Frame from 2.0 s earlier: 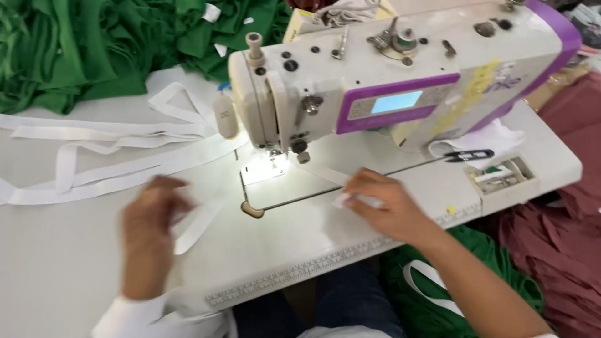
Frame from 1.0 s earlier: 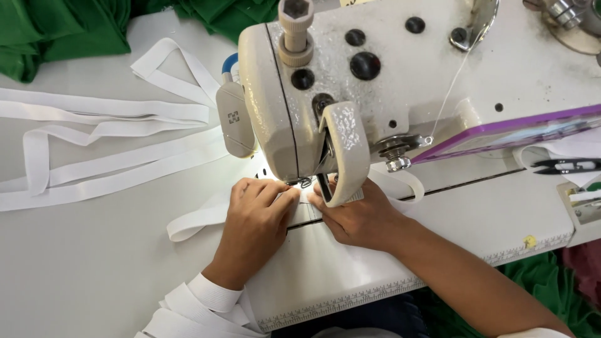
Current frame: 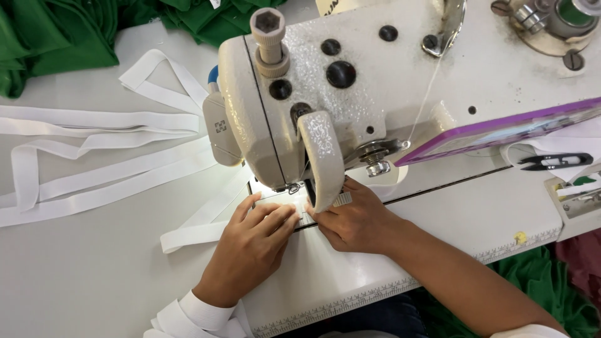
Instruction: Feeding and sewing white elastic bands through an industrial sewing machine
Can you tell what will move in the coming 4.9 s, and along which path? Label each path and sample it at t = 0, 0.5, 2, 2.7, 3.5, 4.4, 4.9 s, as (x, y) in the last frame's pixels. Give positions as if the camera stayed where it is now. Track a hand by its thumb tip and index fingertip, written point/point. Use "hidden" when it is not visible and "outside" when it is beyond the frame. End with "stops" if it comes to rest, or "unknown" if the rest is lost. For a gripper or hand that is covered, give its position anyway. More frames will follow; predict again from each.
white elastic band: (188, 237) (187, 230) (186, 215) (192, 210) (190, 213) (188, 214) (195, 235)
left hand: (286, 223)/(297, 217) (286, 221)/(299, 210) (281, 198)/(284, 196) (264, 208)/(276, 202) (261, 209)/(274, 211) (266, 202)/(281, 193) (270, 180)/(272, 185)
right hand: (316, 215)/(304, 207) (316, 213)/(303, 207) (313, 197)/(321, 200) (321, 186)/(328, 195) (333, 170)/(347, 192) (331, 191)/(343, 193) (319, 187)/(329, 182)

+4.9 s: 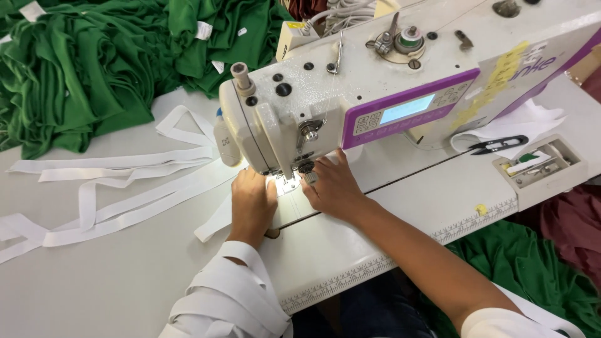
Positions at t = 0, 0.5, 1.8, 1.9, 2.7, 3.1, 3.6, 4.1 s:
white elastic band: (212, 225) (209, 224) (267, 242) (270, 240) (246, 250) (252, 252) (258, 263) (258, 259)
black thread snips: (499, 145) (499, 145) (499, 145) (499, 145) (439, 206) (389, 256) (378, 274) (378, 279)
left hand: (267, 182)/(268, 186) (199, 245)/(205, 219) (328, 264)/(338, 269) (329, 263)/(338, 253) (316, 263)/(313, 230) (336, 273)/(325, 241) (350, 293)/(333, 253) (352, 290)/(321, 241)
right hand: (303, 180)/(312, 177) (293, 216)/(288, 212) (334, 266)/(332, 285) (330, 273)/(338, 289) (483, 161)/(469, 155) (375, 277)/(369, 269) (361, 296)/(397, 292) (361, 296)/(401, 291)

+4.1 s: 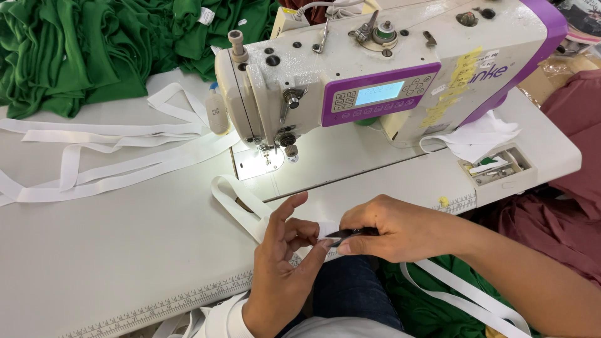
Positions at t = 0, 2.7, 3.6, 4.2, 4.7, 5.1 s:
white elastic band: (108, 185) hidden (121, 189) (126, 199) (178, 210) (180, 223)
black thread snips: (352, 235) (457, 160) (475, 152) stops
left hand: (328, 241)/(305, 196) (14, 263)/(26, 230) (247, 166)/(249, 166) (224, 194)/(226, 186) (82, 283)/(91, 270) (58, 323)/(74, 309)
right hand: (336, 248)/(372, 246) (465, 170)/(458, 158) (292, 172)/(291, 169) (296, 164)/(291, 165) (350, 189)/(359, 185) (444, 214)/(435, 209)

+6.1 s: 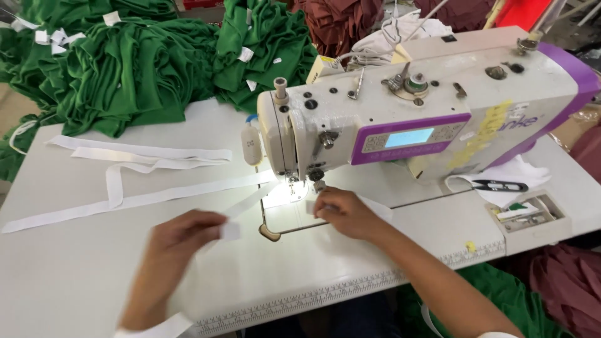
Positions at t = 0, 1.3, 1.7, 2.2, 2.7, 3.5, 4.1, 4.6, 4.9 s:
white elastic band: (246, 204) (224, 192) (222, 193) (223, 194) (223, 199) (220, 200) stops
left hand: (219, 231)/(222, 223) (283, 198)/(293, 193) (283, 198)/(291, 194) (282, 206)/(296, 194) (282, 201)/(297, 192) (285, 200)/(290, 198) (279, 200)/(287, 196) (274, 202)/(284, 201) (272, 202)/(285, 196)
right hand: (322, 212)/(319, 215) (311, 205)/(315, 206) (312, 206)/(316, 208) (310, 205)/(316, 208) (310, 203)/(299, 198) (308, 197)/(317, 203) (310, 199)/(318, 204) (322, 184)/(329, 201) (327, 181)/(334, 201)

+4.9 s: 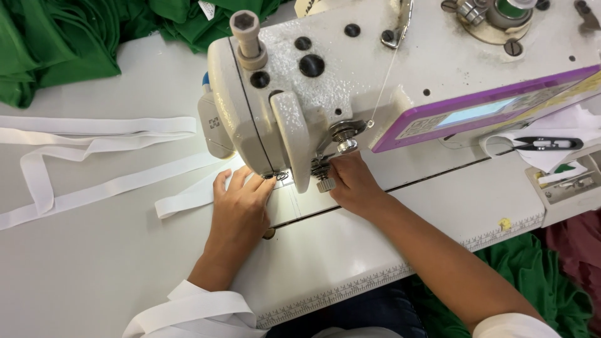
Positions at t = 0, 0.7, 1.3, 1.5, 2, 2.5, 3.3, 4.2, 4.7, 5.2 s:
white elastic band: (184, 201) (183, 202) (186, 202) (185, 205) (180, 227) outside outside hidden hidden hidden
white elastic band: (113, 187) (113, 187) (113, 187) (113, 187) (113, 187) (113, 187) (113, 187) (113, 187) (94, 176) (120, 174)
left hand: (258, 194)/(273, 185) (263, 193)/(279, 185) (258, 189)/(276, 182) (259, 189)/(276, 181) (254, 180)/(253, 168) outside outside outside (270, 156)/(265, 147) (268, 164)/(269, 164)
right hand: (327, 160)/(337, 185) (324, 163)/(326, 183) (314, 171)/(328, 184) (316, 172)/(326, 185) (313, 177)/(318, 177) outside outside (278, 271)/(288, 266) (315, 168)/(321, 166) (290, 168)/(304, 169)

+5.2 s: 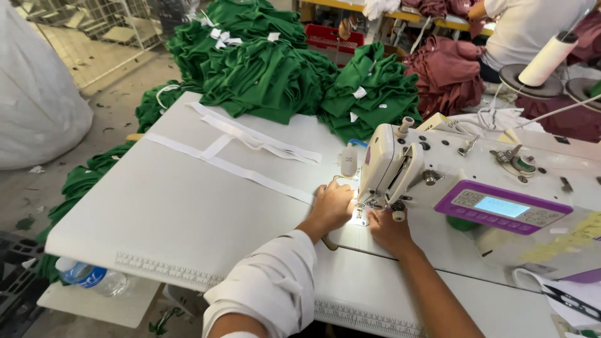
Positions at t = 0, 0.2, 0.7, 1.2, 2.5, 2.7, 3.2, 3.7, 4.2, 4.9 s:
white elastic band: (244, 173) (246, 169) (294, 223) (255, 214) (266, 236) (267, 228) stops
left hand: (354, 200)/(352, 202) (351, 201)/(353, 199) (256, 242)/(257, 240) (140, 226)/(134, 223) (354, 216)/(353, 219) (354, 217)/(357, 218) (355, 219)/(363, 218) (355, 216)/(358, 217) (353, 213)/(353, 215) (345, 212)/(350, 214)
right hand: (365, 210)/(374, 215) (381, 210)/(383, 216) (467, 298)/(456, 283) (573, 331)/(573, 337) (374, 225)/(371, 223) (376, 220)/(375, 226) (378, 224)/(386, 238) (378, 213)/(388, 227) (378, 215)/(390, 231) (380, 221)/(388, 234)

